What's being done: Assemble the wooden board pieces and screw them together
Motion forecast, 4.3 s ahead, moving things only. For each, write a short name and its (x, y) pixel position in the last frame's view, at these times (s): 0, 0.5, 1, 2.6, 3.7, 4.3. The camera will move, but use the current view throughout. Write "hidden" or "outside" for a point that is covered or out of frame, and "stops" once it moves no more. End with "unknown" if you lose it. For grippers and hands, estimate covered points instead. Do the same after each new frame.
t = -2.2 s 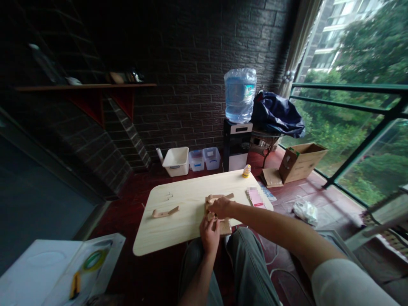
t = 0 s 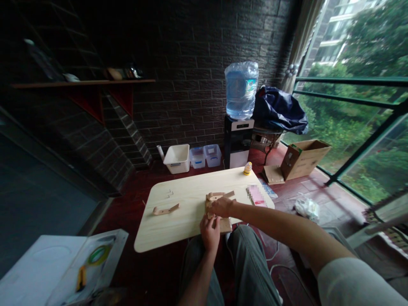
wooden hook piece with round knob: (211, 215) (210, 216) (209, 216) hidden (213, 224) (213, 226)

